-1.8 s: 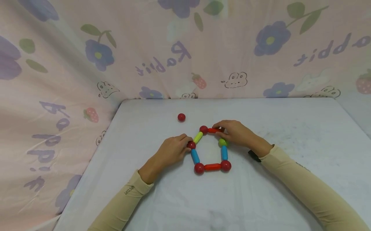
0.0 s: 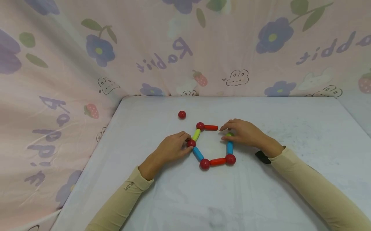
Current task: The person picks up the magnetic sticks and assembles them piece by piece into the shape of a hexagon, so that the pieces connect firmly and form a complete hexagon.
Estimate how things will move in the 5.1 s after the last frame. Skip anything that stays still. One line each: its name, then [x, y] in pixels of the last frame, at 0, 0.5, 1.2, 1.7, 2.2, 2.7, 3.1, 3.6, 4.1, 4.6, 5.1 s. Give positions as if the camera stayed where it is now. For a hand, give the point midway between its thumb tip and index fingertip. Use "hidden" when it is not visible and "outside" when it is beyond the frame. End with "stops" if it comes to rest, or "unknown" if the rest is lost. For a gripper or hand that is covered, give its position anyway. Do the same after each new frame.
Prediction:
red magnetic stick: [211, 128] [209, 128] [209, 129] [208, 129] [199, 131] [195, 134] stops
left hand: [193, 145] [195, 149] [196, 133] [199, 131] [191, 135] [187, 140] stops
right hand: [223, 137] [229, 136] [229, 133] [229, 135] [229, 135] [222, 128] [200, 115] [187, 112] [184, 117] [185, 118] [189, 115]

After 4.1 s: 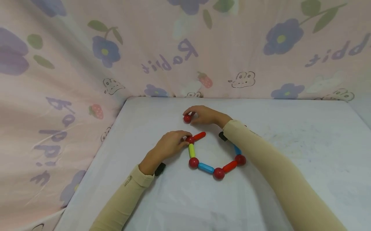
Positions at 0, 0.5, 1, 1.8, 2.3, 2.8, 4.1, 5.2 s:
red magnetic ball: [187, 119] [188, 119] [192, 116] [211, 126] [213, 130] [212, 131] [209, 129] [207, 129]
right hand: [188, 119] [189, 120] [193, 117] [212, 127] [214, 132] [213, 132] [209, 130] [236, 133]

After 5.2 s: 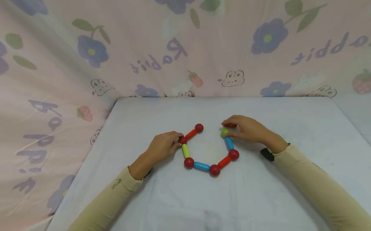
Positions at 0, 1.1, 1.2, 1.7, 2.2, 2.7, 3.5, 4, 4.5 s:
red magnetic stick: [230, 125] [230, 124] [230, 124] [226, 121] [218, 125] [213, 129] stops
right hand: [227, 131] [234, 127] [233, 126] [229, 124] [220, 127] [215, 132] [211, 132] [212, 132] [214, 133]

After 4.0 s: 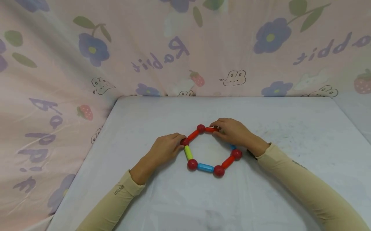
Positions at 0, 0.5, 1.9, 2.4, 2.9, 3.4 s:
magnetic stick and ball frame: [211, 150] [211, 150] [213, 151] [212, 148] [208, 144] [209, 140]
red magnetic stick: [193, 135] [195, 135] [197, 135] [203, 129] [204, 126] [206, 123]
red magnetic ball: [201, 129] [203, 129] [206, 129] [213, 126] [215, 125] [217, 122]
red magnetic stick: [212, 130] [214, 130] [217, 132] [223, 132] stops
left hand: [186, 144] [188, 143] [196, 160] [193, 156] [190, 149] [190, 143]
right hand: [214, 132] [216, 132] [228, 136] [234, 138] [234, 141] [233, 141]

